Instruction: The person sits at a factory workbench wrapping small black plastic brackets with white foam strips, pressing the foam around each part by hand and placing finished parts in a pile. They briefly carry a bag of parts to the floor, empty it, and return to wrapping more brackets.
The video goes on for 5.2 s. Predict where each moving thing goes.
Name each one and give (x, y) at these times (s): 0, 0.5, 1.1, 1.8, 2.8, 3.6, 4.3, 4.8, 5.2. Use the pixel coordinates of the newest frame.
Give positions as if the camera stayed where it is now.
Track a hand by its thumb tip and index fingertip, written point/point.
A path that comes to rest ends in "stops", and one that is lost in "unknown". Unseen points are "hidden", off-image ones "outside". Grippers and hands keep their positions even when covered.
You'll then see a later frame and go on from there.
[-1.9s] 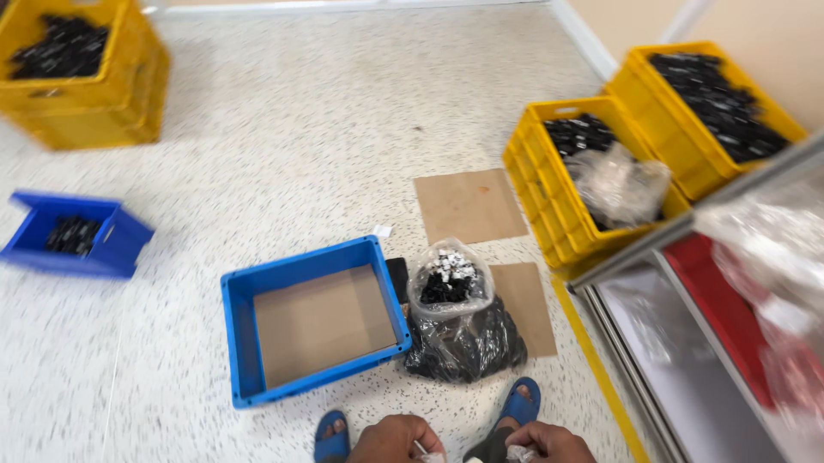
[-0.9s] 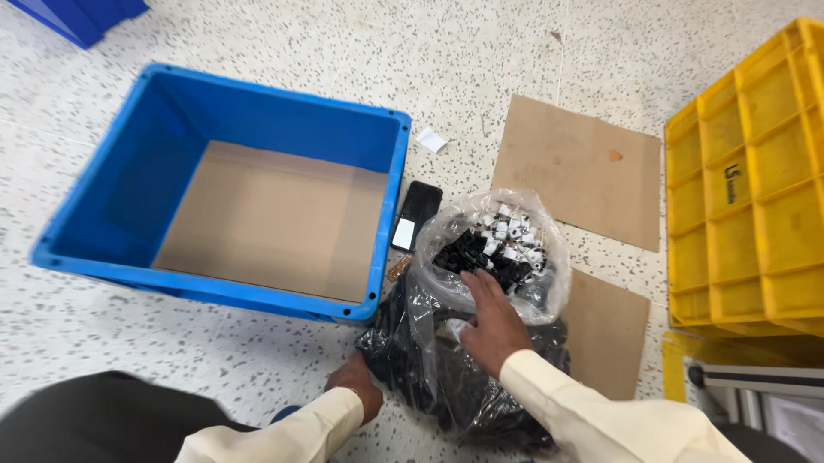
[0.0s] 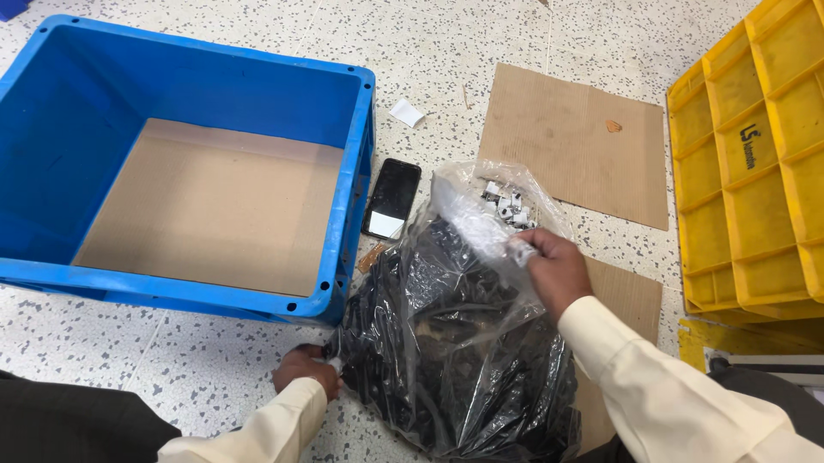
clear plastic bag of black parts: (457, 322) (459, 318) (482, 315) (490, 315) (485, 324) (474, 320) (464, 321) (480, 323) (525, 318)
left hand: (331, 368)/(320, 353) (330, 367)/(311, 366) (393, 347)/(369, 351) (449, 264)/(426, 274) (391, 336)/(381, 323) (319, 379)/(307, 356) (307, 385)/(306, 364) (345, 386)/(348, 387) (394, 345)/(419, 346)
right hand: (518, 252)/(507, 243) (534, 255)/(524, 249) (531, 261)/(519, 257) (551, 265)/(536, 273) (552, 263)/(531, 262) (478, 180)/(470, 186) (595, 250)/(566, 262) (589, 235)/(565, 238) (595, 207)/(582, 209)

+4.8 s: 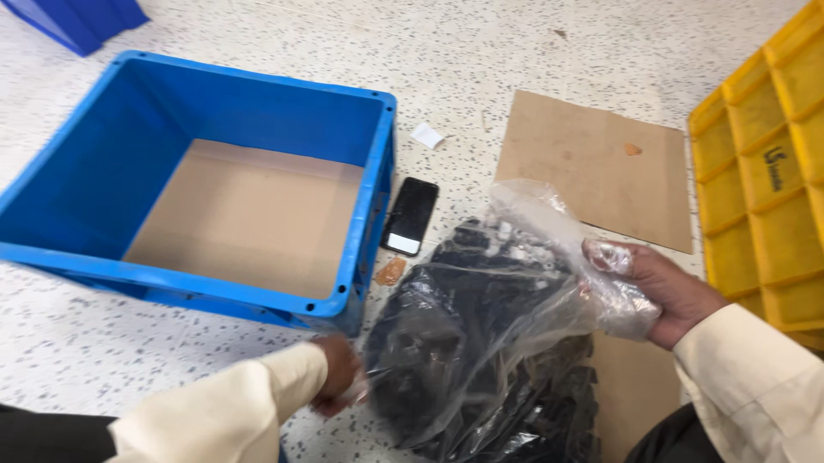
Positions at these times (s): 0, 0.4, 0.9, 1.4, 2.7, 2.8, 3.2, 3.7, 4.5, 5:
clear plastic bag of black parts: (489, 332) (531, 323) (491, 334) (492, 330) (465, 342) stops
bunch of black plastic brackets: hidden hidden hidden hidden (474, 330) (474, 330) (478, 339) (475, 343) (480, 340) (502, 320)
left hand: (356, 391)/(360, 393) (402, 343)/(426, 343) (464, 284)/(470, 255) (484, 415)/(511, 380) (469, 328)/(438, 302) (473, 331)/(442, 304) (473, 339)/(446, 305) (479, 339)/(452, 309) (479, 330)/(459, 308) (500, 306)/(486, 284)
right hand: (599, 248)/(576, 252) (603, 220)/(592, 222) (510, 313)/(498, 292) (466, 313)/(453, 303) (488, 344)/(545, 327) (490, 350)/(547, 336) (482, 338)/(517, 337) (485, 343)/(502, 338) (495, 340)/(501, 333) (525, 313)/(528, 308)

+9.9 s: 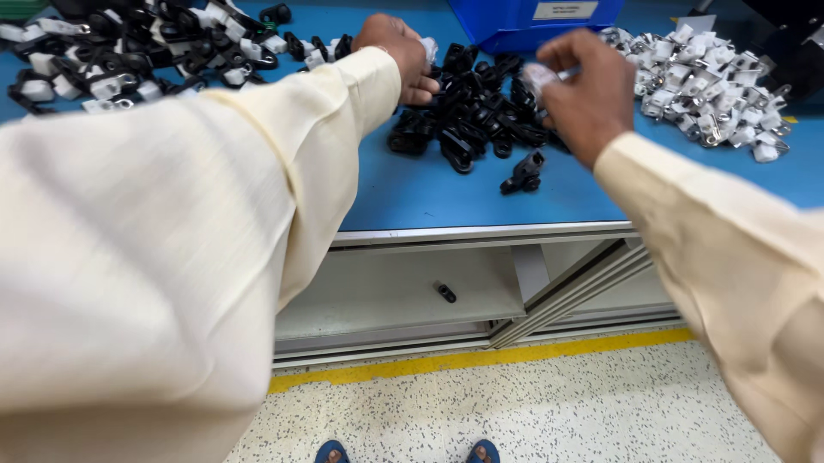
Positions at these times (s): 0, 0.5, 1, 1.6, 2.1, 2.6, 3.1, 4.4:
black plastic bracket: hidden hidden outside outside outside outside (390, 232) (462, 171)
black plastic bracket: (445, 292) hidden hidden hidden hidden (424, 355) (477, 66) hidden
left hand: (424, 52)/(429, 46) (668, 325)/(768, 326) outside/(586, 425) outside outside outside (376, 226)/(386, 217) (424, 200)/(425, 188)
right hand: (533, 68)/(540, 54) (501, 305)/(494, 291) (461, 238)/(448, 223) unknown

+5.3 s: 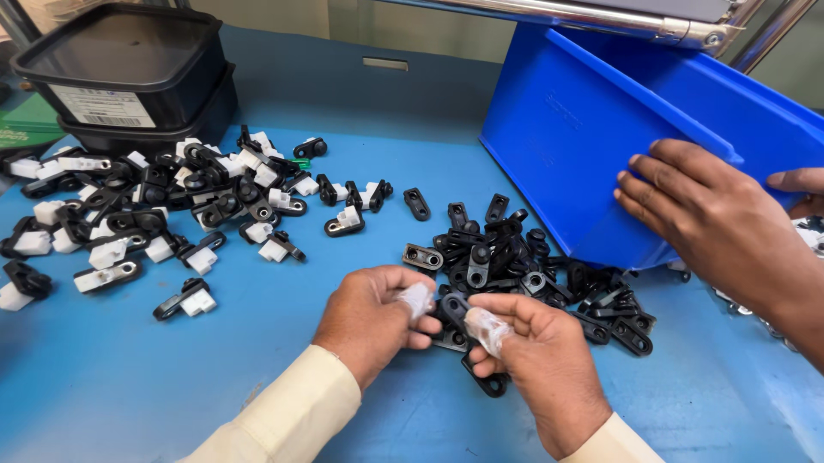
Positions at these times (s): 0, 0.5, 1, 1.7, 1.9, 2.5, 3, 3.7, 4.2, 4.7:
black plastic bracket: (455, 310) (464, 340) (554, 372) (561, 309) (553, 292) (531, 316) (571, 315) (654, 335) (667, 348) (657, 346)
white block with metal tab: (635, 261) (635, 261) (635, 261) (635, 261) (635, 261) (635, 261) (612, 263) (679, 343) (717, 329) (690, 348)
left hand: (421, 298)/(432, 291) (407, 220)/(425, 194) (413, 233)/(425, 200) (535, 306)/(544, 304) (535, 300)/(536, 296) (516, 317)/(529, 286) (559, 313)/(550, 294) (645, 334)/(629, 321) (657, 341)/(630, 327) (651, 344)/(638, 337)
right hand: (480, 324)/(468, 304) (481, 350)/(473, 333) (579, 393)/(572, 364) (597, 323)/(595, 292) (583, 314)/(575, 294) (578, 307)/(560, 287) (621, 265)/(595, 243) (674, 351)/(667, 315) (704, 341)/(691, 323) (681, 365)/(671, 339)

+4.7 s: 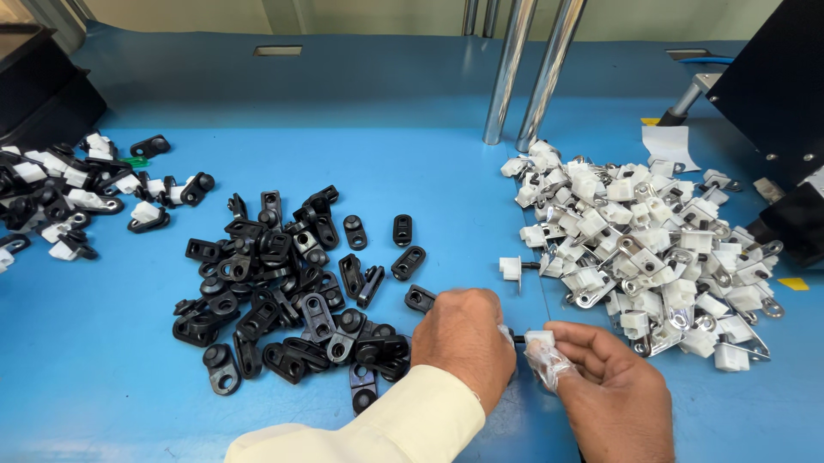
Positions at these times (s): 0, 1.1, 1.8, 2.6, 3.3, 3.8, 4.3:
black plastic bracket: (510, 340) (515, 361) (505, 356) (505, 340) (524, 339) (511, 340) (498, 340)
white block with metal tab: (538, 342) (529, 346) (518, 351) (520, 338) (529, 340) (512, 340) (513, 340)
left hand: (497, 337)/(490, 329) (498, 351)/(485, 345) (502, 348)/(492, 349) (501, 359)/(500, 324) (514, 368)/(498, 343) (504, 349)/(487, 341) (502, 368)/(493, 338)
right hand: (546, 360)/(547, 331) (538, 355)/(539, 331) (534, 374)/(524, 329) (547, 337)/(526, 325) (530, 343)/(517, 320) (520, 346)/(514, 323) (528, 327)/(522, 332)

